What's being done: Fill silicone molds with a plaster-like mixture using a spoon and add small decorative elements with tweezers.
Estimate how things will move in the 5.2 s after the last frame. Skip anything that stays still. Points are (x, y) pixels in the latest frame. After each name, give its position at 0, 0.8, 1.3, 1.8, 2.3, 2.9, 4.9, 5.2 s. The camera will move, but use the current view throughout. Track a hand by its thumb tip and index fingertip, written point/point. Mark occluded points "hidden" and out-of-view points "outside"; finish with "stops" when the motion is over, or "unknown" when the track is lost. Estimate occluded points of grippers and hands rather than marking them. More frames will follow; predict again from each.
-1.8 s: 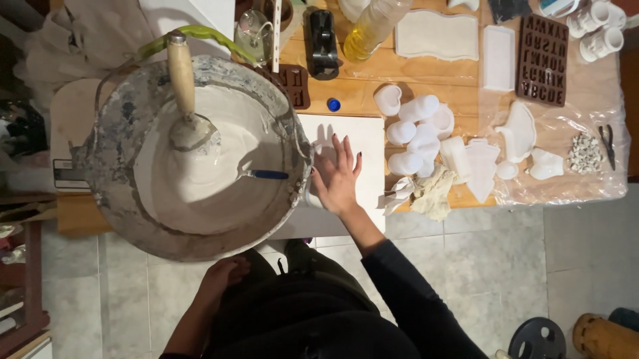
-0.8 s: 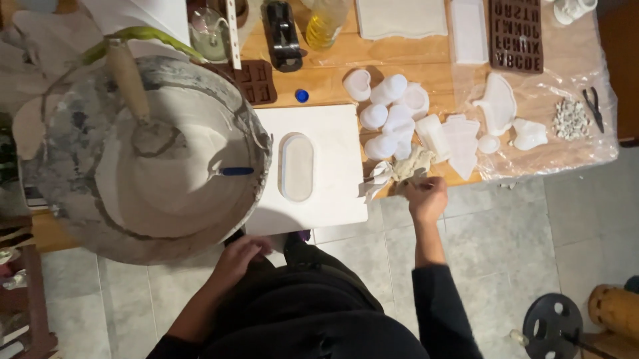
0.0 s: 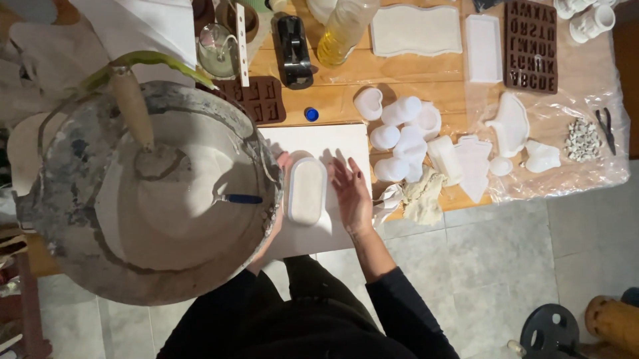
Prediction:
left hand: (260, 197)/(271, 183) (264, 207)/(270, 196) (269, 205)/(276, 195) (263, 196)/(278, 180) (267, 198)/(280, 178) (267, 191)/(283, 171) (268, 191)/(284, 172) (277, 191)/(287, 170)
right hand: (359, 173)/(349, 157) (357, 169)/(352, 155) (348, 152)/(338, 142) (343, 150)/(335, 140) (340, 152)/(329, 144) (338, 155)/(331, 145) (345, 151)/(333, 150) (332, 160)/(332, 156)

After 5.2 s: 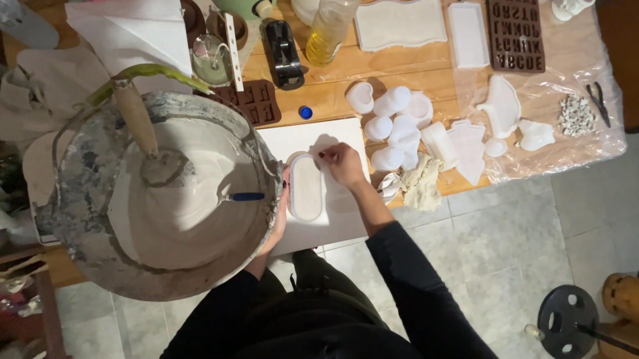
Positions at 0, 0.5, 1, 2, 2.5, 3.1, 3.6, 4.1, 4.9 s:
left hand: (271, 190)/(281, 169) (267, 195)/(279, 180) (266, 196)/(278, 177) (262, 193)/(278, 173) (259, 197)/(276, 178) (258, 204)/(274, 187) (269, 200)/(282, 185) (266, 196)/(280, 179) unknown

